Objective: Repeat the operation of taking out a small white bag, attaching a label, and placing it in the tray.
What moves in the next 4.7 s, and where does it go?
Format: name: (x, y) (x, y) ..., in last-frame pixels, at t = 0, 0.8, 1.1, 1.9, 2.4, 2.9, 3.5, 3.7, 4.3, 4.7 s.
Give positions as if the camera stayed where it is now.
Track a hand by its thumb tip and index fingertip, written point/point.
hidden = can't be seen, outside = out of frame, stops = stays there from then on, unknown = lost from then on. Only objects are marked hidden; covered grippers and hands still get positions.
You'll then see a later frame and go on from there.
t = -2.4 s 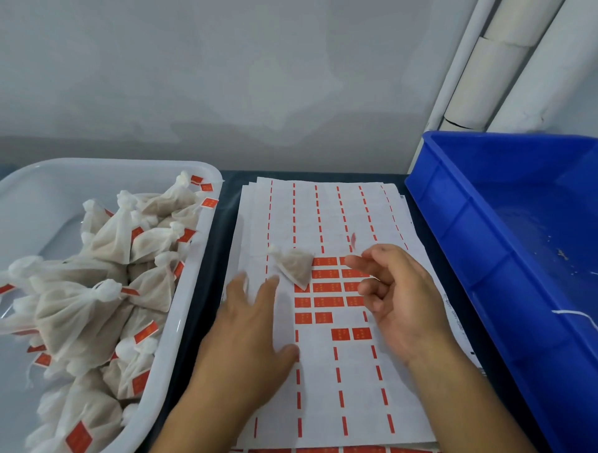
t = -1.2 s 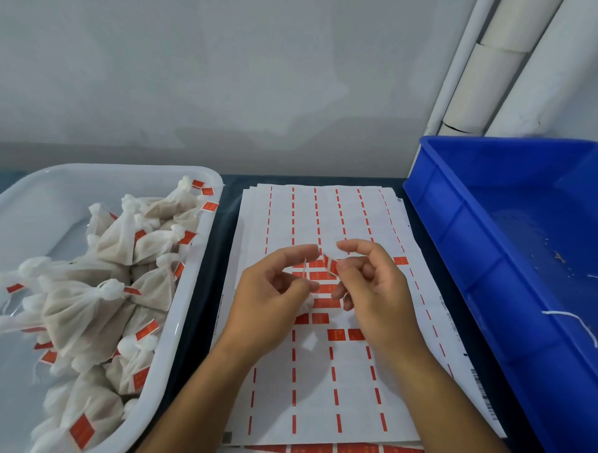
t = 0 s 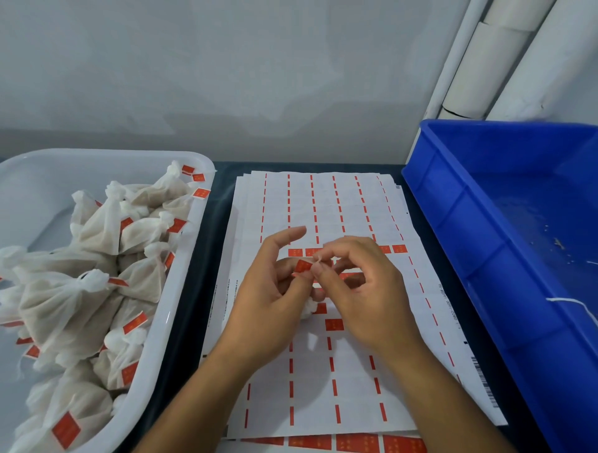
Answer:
small white drawstring bag: (306, 305) (286, 287) (286, 288) (246, 240) (76, 295) (87, 293) stops
red label sticker: (304, 266) (314, 249) (324, 252) (165, 275) (30, 294) (39, 293) stops
left hand: (315, 266)/(307, 226) (319, 267)/(312, 253) (314, 264)/(314, 258) (311, 266)/(312, 264) unknown
right hand: (317, 265)/(318, 258) (330, 253)/(342, 250) (323, 255)/(333, 240) (228, 195)/(228, 196) (48, 259)/(55, 256) (275, 92)/(273, 81) (558, 285)/(545, 277) (542, 290)/(514, 288) (537, 280)/(515, 270) (560, 210)/(555, 219)

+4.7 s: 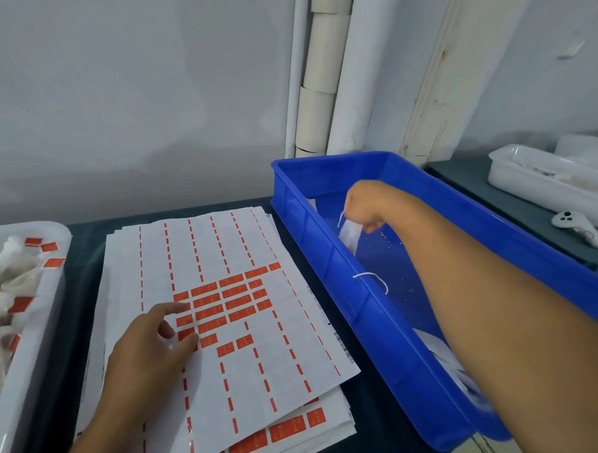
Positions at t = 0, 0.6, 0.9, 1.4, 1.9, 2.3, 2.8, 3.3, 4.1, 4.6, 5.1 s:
small white drawstring bag: (350, 235) (189, 230) (157, 322) (170, 321) (177, 323) (180, 324) (190, 319) (153, 293) (132, 308) (165, 315) (170, 316)
left hand: (200, 332)/(182, 306) (151, 287)/(139, 274) (158, 294)/(142, 269) (181, 303)/(142, 275) (189, 304)/(163, 276) (209, 316)/(199, 304) (184, 296)/(188, 306) (159, 300)/(194, 304) (140, 301)/(155, 303) (199, 318)/(189, 351) (177, 308)/(207, 323)
right hand: (359, 215)/(357, 222) (196, 188)/(174, 180) (154, 285)/(137, 277) (172, 303)/(157, 292) (177, 287)/(165, 286) (200, 267)/(191, 256) (201, 260)/(189, 253) (163, 305)/(146, 300) (190, 285)/(179, 284) (168, 296)/(167, 284) (167, 300)/(154, 291)

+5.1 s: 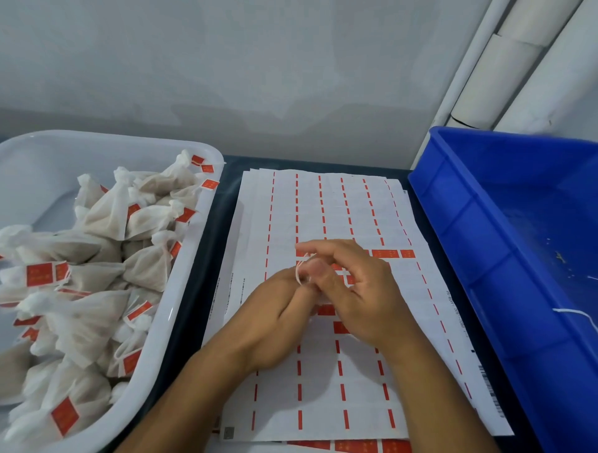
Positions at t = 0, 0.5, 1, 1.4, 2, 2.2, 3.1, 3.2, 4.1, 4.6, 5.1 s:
small white drawstring bag: (308, 275) (304, 290) (311, 285) (322, 275) (324, 285) (322, 283) (329, 288) (328, 289) (322, 287) (310, 290) (297, 287)
left hand: (317, 269)/(342, 295) (300, 248)/(314, 292) (290, 245)/(314, 258) (302, 256)/(317, 270) (317, 253)/(331, 269) (316, 255)/(329, 268) (313, 253)/(322, 259) (314, 254)/(315, 258) (310, 258)/(308, 260) (293, 250)/(295, 257) (272, 235)/(283, 246)
right hand: (313, 256)/(298, 242) (306, 278)/(306, 272) (299, 289)/(291, 261) (310, 265)/(303, 255) (323, 255)/(312, 257) (323, 253)/(311, 253) (324, 250)/(308, 260) (323, 249)/(304, 254) (321, 248)/(305, 248) (309, 252)/(300, 258) (281, 278)/(297, 257)

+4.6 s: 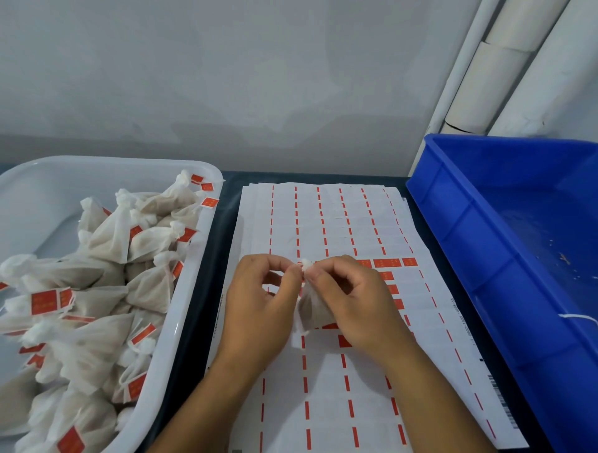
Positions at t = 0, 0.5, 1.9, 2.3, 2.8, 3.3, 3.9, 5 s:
small white drawstring bag: (313, 305) (300, 302) (372, 258) (372, 253) (377, 258) (370, 247) stops
red label sticker: (320, 319) (320, 319) (320, 319) (320, 319) (320, 319) (320, 319) (320, 319) (329, 300)
white sheet of red labels: (333, 322) (333, 322) (349, 305) (354, 303) (353, 304) (360, 297) (368, 292) (362, 291)
left hand: (294, 265)/(296, 271) (273, 251)/(284, 261) (288, 294)/(253, 242) (283, 282)/(267, 256) (282, 275)/(269, 260) (304, 291)/(287, 271) (316, 308)/(307, 286) (320, 305)/(302, 274)
right hand: (310, 267)/(302, 272) (283, 293)/(298, 272) (354, 250)/(365, 246) (349, 250)/(364, 240) (347, 247)/(357, 235) (320, 281)/(329, 281) (334, 273)/(341, 275) (323, 299)/(328, 309)

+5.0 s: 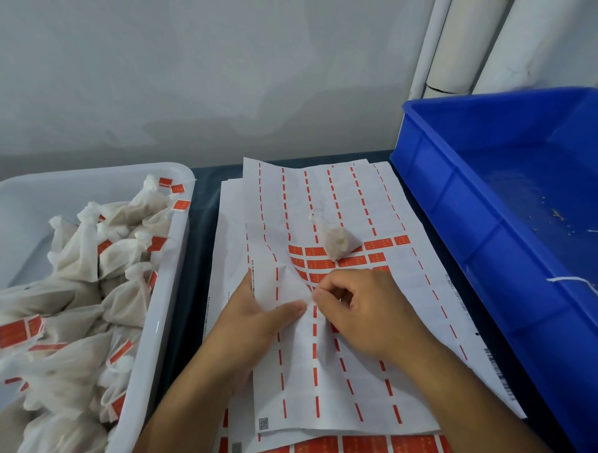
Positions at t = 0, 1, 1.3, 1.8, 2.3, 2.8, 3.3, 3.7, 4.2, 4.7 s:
small white drawstring bag: (339, 241) (339, 241) (339, 241) (339, 241) (336, 237) (322, 255) (291, 282) (297, 297) stops
red label sticker: (313, 291) (314, 294) (329, 264) (347, 243) (361, 236) (355, 231) (315, 246) (294, 258) (297, 253) (291, 255)
white sheet of red labels: (346, 278) (347, 280) (334, 280) (324, 291) stops
left hand: (306, 297)/(285, 267) (301, 296)/(275, 265) (298, 301)/(239, 231) (295, 297)/(263, 238) (320, 215)/(315, 204) (314, 238)/(313, 228) (298, 254)/(295, 228) (301, 273)/(307, 239) (296, 261)/(310, 241) (294, 256)/(303, 235)
right hand: (308, 290)/(314, 300) (313, 284)/(322, 298) (338, 253)/(334, 264) (354, 242)/(349, 251) (369, 241)/(358, 241) (353, 245)/(355, 241) (324, 243)/(316, 237) (305, 253)/(322, 250) (307, 253)/(326, 254) (305, 252)/(321, 251)

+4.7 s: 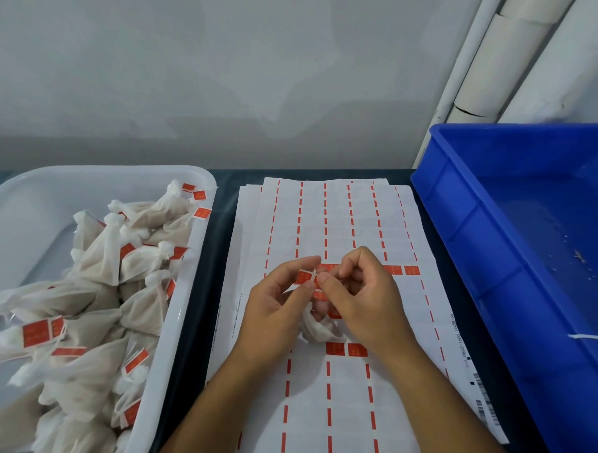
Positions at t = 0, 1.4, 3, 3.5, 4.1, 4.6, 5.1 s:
small white drawstring bag: (320, 327) (298, 298) (92, 324) (54, 333) (91, 307) (91, 307) hidden
red label sticker: (309, 278) (320, 264) (78, 252) (47, 307) (42, 284) hidden hidden
right hand: (321, 272)/(337, 274) (332, 262)/(344, 256) (86, 259)/(84, 261) (51, 318)/(49, 302) (337, 156)/(337, 133) (547, 278)/(550, 277) (573, 332)/(549, 327)

